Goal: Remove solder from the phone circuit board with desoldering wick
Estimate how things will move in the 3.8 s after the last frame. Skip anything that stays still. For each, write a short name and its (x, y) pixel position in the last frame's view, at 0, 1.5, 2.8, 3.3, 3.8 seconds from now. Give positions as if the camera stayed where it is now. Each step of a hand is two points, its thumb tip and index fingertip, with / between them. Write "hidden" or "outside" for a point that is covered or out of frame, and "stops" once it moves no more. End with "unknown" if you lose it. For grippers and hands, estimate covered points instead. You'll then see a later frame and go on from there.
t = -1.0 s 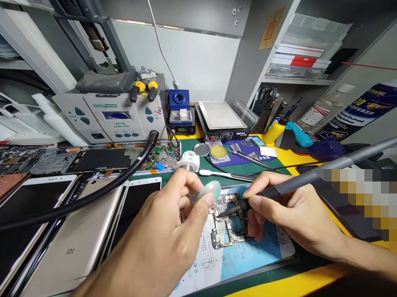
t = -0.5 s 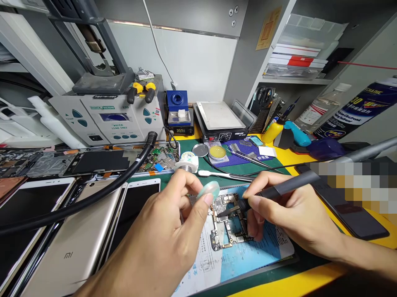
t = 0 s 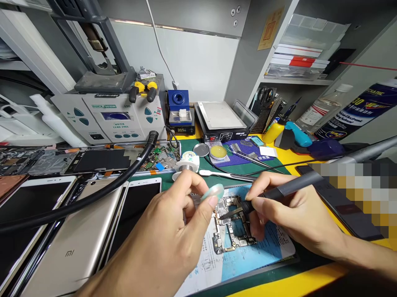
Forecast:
grey-handled soldering iron: (298, 182) (300, 184) (292, 178) (289, 185) (290, 186)
green desoldering wick spool: (212, 195) (213, 193) hidden hidden (187, 223)
right hand: (243, 205)/(253, 206) (245, 204)/(255, 206) (253, 187)/(257, 192) (246, 195)/(254, 203) (240, 204)/(251, 206)

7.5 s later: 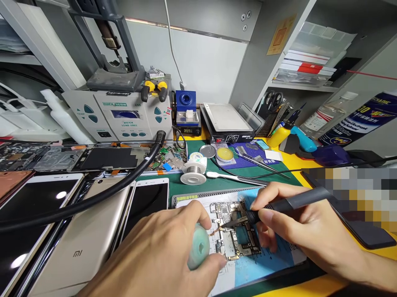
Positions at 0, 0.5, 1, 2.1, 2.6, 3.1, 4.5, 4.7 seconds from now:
left hand: (206, 250)/(207, 233) (206, 250)/(209, 226) (207, 242)/(208, 218) unknown
right hand: (254, 209)/(258, 216) (251, 207)/(256, 214) (246, 216)/(254, 213) (247, 217)/(253, 217) (250, 225)/(255, 218) (249, 218)/(255, 220) (249, 215)/(255, 219) (249, 219)/(255, 219)

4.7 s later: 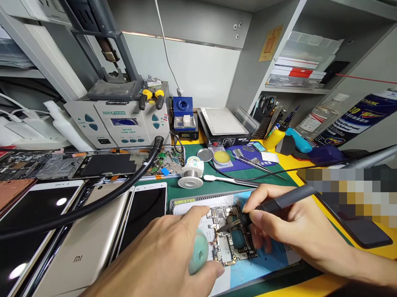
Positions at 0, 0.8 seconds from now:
left hand: (212, 252)/(213, 225) (211, 253)/(218, 234)
right hand: (244, 220)/(249, 220) (247, 209)/(251, 217)

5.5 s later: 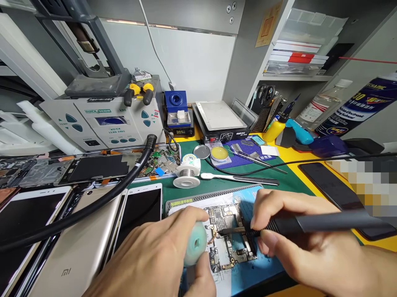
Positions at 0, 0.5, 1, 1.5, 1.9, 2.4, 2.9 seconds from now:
grey-handled soldering iron: (307, 223) (320, 244) (319, 246) (315, 251) (315, 252) (316, 257) (316, 262)
right hand: (257, 232)/(258, 236) (268, 240)/(272, 255) (266, 241)/(267, 254) (266, 243)/(265, 261) (265, 241)/(262, 259) (266, 246)/(264, 265) (266, 248)/(262, 265)

